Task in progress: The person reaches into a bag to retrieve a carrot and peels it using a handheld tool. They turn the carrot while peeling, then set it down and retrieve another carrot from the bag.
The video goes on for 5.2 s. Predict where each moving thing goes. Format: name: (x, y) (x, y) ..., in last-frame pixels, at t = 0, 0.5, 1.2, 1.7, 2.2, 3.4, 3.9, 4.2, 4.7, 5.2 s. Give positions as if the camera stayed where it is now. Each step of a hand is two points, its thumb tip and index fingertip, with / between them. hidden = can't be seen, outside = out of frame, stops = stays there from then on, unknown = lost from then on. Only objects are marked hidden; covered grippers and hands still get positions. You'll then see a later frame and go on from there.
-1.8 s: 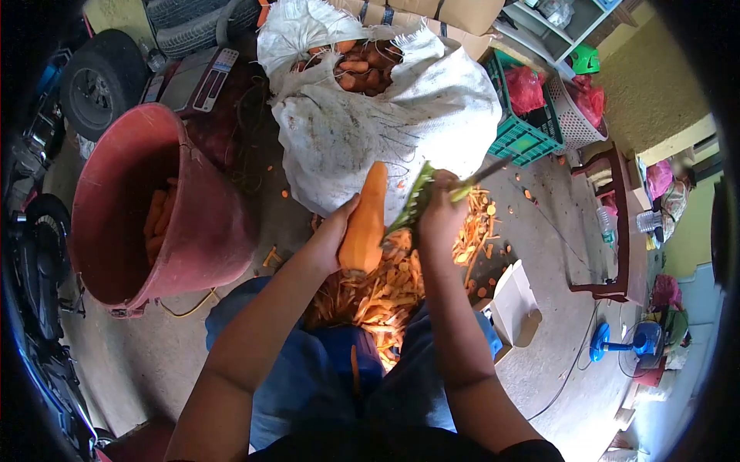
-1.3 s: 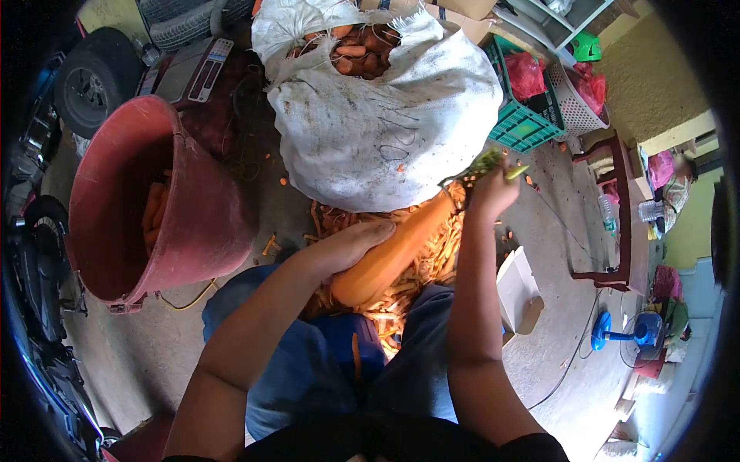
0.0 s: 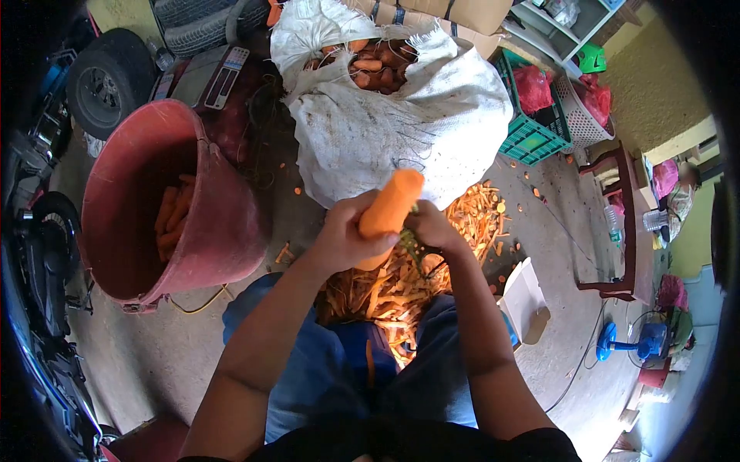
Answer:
large peeled carrot: (385, 215) (376, 189) (378, 194) (373, 193) (371, 193) (357, 202) (138, 189) hidden hidden hidden
green peeler with grater holes: (416, 249) (405, 243) (417, 232) (417, 241) (411, 238) (396, 248) (413, 250) (413, 248) (421, 242) (427, 230)
small green-handled knife: (414, 208) (426, 174) (422, 188) (404, 199) (403, 197) (387, 215) (390, 211) (389, 210) (397, 204) (407, 192)
left hand: (397, 240)/(399, 210) (359, 181)/(353, 152) (389, 223)/(385, 178) (377, 222)/(375, 185) (375, 219)/(371, 180) (362, 236)/(362, 186) (145, 196)/(113, 178) (225, 130)/(218, 103) (371, 81)/(370, 75) (359, 81)/(357, 74)
right hand: (395, 211)/(395, 217) (399, 188)/(391, 177) (409, 193)/(413, 195) (405, 213)/(410, 206) (405, 210)/(409, 205) (388, 223)/(391, 220) (412, 226)/(408, 220) (410, 224)/(408, 219) (419, 218)/(416, 212) (430, 207)/(426, 203)

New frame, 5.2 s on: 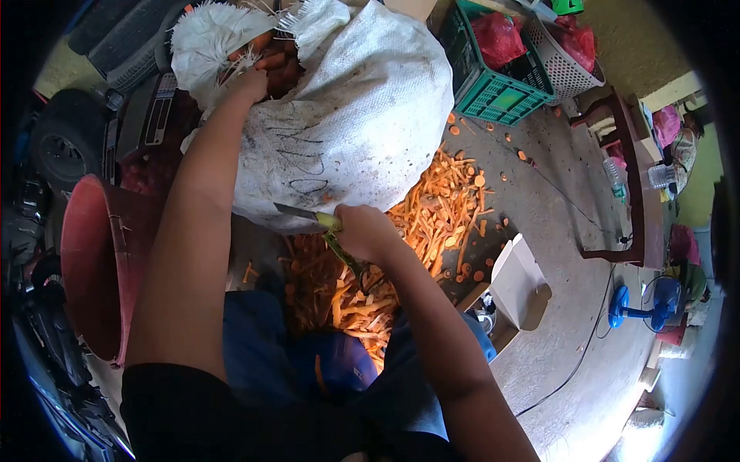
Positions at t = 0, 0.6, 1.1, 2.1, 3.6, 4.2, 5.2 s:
knobbly unpeeled carrot: hidden hidden hidden hidden (200, 130) (200, 131) (183, 197)
green peeler with grater holes: (347, 258) (349, 257) (343, 251) (343, 254) (335, 268) stops
small green-handled knife: (314, 216) (316, 212) (310, 211) (310, 215) (298, 222) (308, 228) (305, 225)
left hand: (261, 85)/(259, 77) (246, 85)/(230, 84) (235, 101)/(229, 91) (231, 86)/(221, 83) (158, 142)/(168, 142) (170, 149)/(156, 153) (170, 175)/(163, 161)
right hand: (345, 230)/(344, 222) (345, 227)/(345, 220) (339, 225)/(338, 216) (340, 227)/(339, 221) (326, 238)/(325, 229) (331, 245)/(335, 237) (320, 240)/(329, 232)

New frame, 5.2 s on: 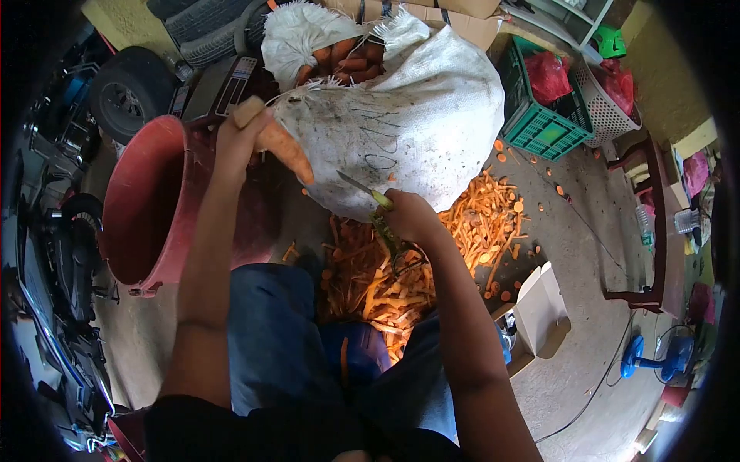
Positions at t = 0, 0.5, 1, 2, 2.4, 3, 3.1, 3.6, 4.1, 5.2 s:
knobbly unpeeled carrot: (277, 139) (321, 214) (343, 223) (302, 215) (304, 210) (303, 209) (304, 211) (310, 214) (308, 220) (300, 210)
green peeler with grater holes: (392, 240) (387, 237) (409, 234) (356, 262) (349, 273) (354, 273) (354, 274) (357, 274) (352, 281) (351, 273)
small green-handled knife: (371, 193) (383, 188) (412, 165) (344, 224) (324, 241) (330, 242) (330, 244) (336, 238) (332, 239) (336, 232)
left hand: (275, 116)/(266, 106) (276, 195)/(286, 193) (320, 213)/(323, 217) (282, 200)/(310, 212) (280, 195)/(306, 206) (277, 202)/(305, 200) (277, 202)/(302, 201) (281, 204)/(305, 201) (290, 204)/(313, 217) (280, 196)/(302, 202)
right hand: (382, 208)/(390, 204) (375, 203)/(381, 204) (395, 190)/(383, 191) (342, 234)/(349, 228) (333, 249)/(336, 237) (342, 247)/(338, 232) (342, 249)/(338, 234) (340, 249)/(338, 234) (326, 258)/(327, 251) (334, 246)/(336, 240)

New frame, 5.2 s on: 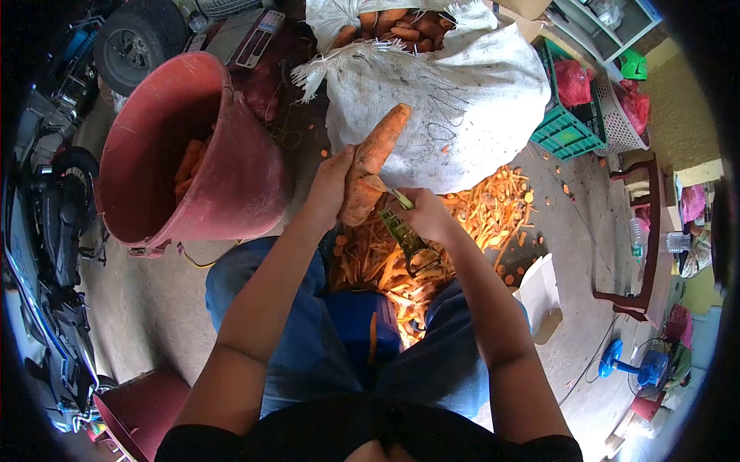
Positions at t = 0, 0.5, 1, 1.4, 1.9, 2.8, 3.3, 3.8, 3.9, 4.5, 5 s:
knobbly unpeeled carrot: (369, 165) (366, 169) (373, 177) (377, 178) (374, 181) stops
green peeler with grater holes: (406, 238) (423, 235) (410, 249) (403, 245) (403, 248) (417, 257) (416, 259) stops
small green-handled knife: (394, 194) (417, 175) (389, 204) (386, 203) (388, 201) (393, 202) (390, 205) stops
left hand: (351, 147)/(371, 158) (346, 146)/(369, 163) (358, 154)/(376, 174) (362, 157)/(378, 174) (358, 154)/(377, 177) (364, 161)/(379, 186) stops
right hand: (392, 208)/(392, 202) (399, 205)/(394, 205) (389, 220)/(387, 219) (396, 216)/(391, 202) (382, 222)/(381, 215) (385, 233)/(379, 232) (383, 238)/(378, 238) (383, 237)/(380, 236) (383, 236)/(379, 235) (382, 237)/(377, 233) (379, 242)/(375, 240)

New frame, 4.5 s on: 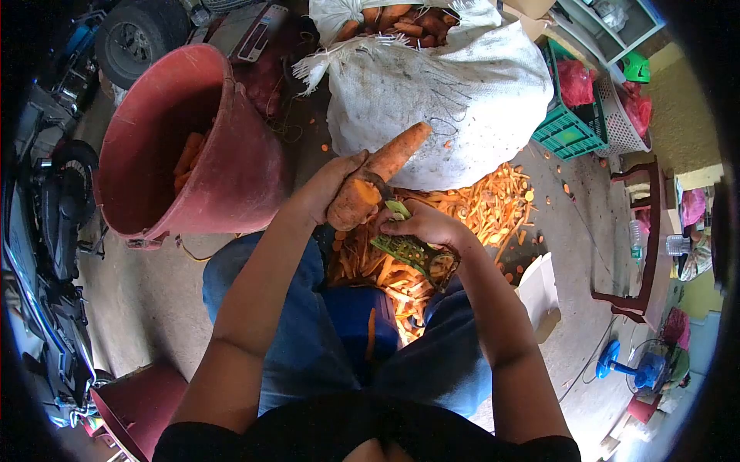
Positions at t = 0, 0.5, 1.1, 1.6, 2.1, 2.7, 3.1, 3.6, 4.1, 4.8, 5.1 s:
knobbly unpeeled carrot: (371, 176) (373, 178) (380, 186) (378, 186) (376, 177) (370, 173) (367, 174) (371, 189) (393, 223) (399, 219) (397, 205)
green peeler with grater holes: (413, 253) (411, 257) (409, 260) (409, 257) (410, 255) (425, 245) (436, 227) (429, 200) (398, 193) (423, 175) (423, 181)
small green-handled knife: (390, 201) (388, 204) (386, 210) (386, 209) (389, 202) (412, 183) (437, 165) (455, 141) (440, 156) (467, 156) (482, 149)
left hand: (362, 149)/(380, 173) (364, 152)/(380, 176) (372, 159)/(385, 178) (374, 155)/(382, 177) (369, 152)/(383, 178) (355, 146)/(381, 175) (374, 171)/(379, 167) (381, 176)/(384, 176) (391, 183)/(410, 194) (400, 185)/(418, 198) (393, 177)/(413, 190)
right hand: (382, 231)/(377, 227) (379, 236)/(376, 234) (375, 239)/(368, 230) (379, 239)/(373, 230) (377, 236)/(369, 226) (393, 219)/(386, 220) (413, 196)/(405, 197) (427, 163)/(418, 165) (419, 155)/(417, 152) (455, 147)/(451, 147) (451, 146)/(445, 144)

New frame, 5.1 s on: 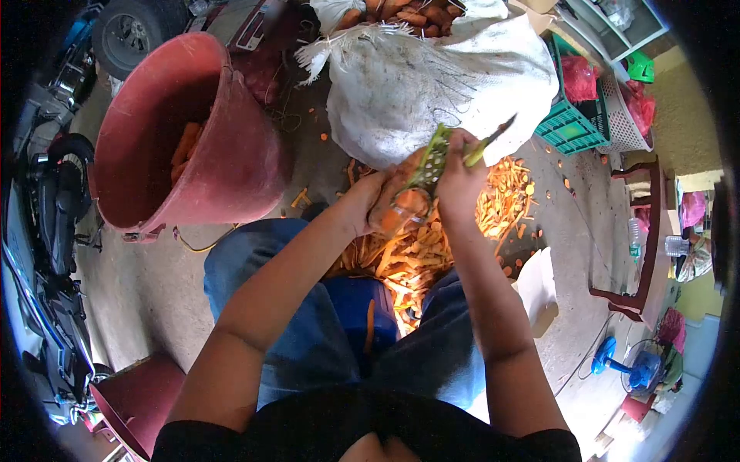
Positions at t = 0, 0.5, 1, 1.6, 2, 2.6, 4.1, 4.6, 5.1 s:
knobbly unpeeled carrot: (398, 196) (416, 206) (408, 199) (395, 211) (415, 209) (388, 206) (407, 216) (393, 185) (391, 208)
green peeler with grater holes: (425, 173) (484, 147) (493, 147) (405, 175) (482, 145) (392, 174) (460, 145) (453, 143) (396, 172)
small green-handled knife: (487, 142) (523, 145) (536, 151) (446, 148) (531, 139) (444, 136) (501, 136) (509, 126) (447, 132)
left hand: (394, 168)/(415, 182) (408, 174)/(421, 194) (411, 173)/(417, 183) (393, 168)/(415, 180) (416, 180)/(429, 197) (384, 156)/(406, 165) (405, 190)/(419, 202) (389, 162)/(408, 179) (384, 164)/(403, 172)
right hand: (455, 137)/(449, 136) (510, 131)/(504, 131) (517, 131)/(511, 132) (435, 142)/(435, 136) (511, 131)/(509, 131) (419, 135)/(417, 133) (488, 129)/(487, 129) (480, 119)/(473, 120) (414, 138)/(413, 133)

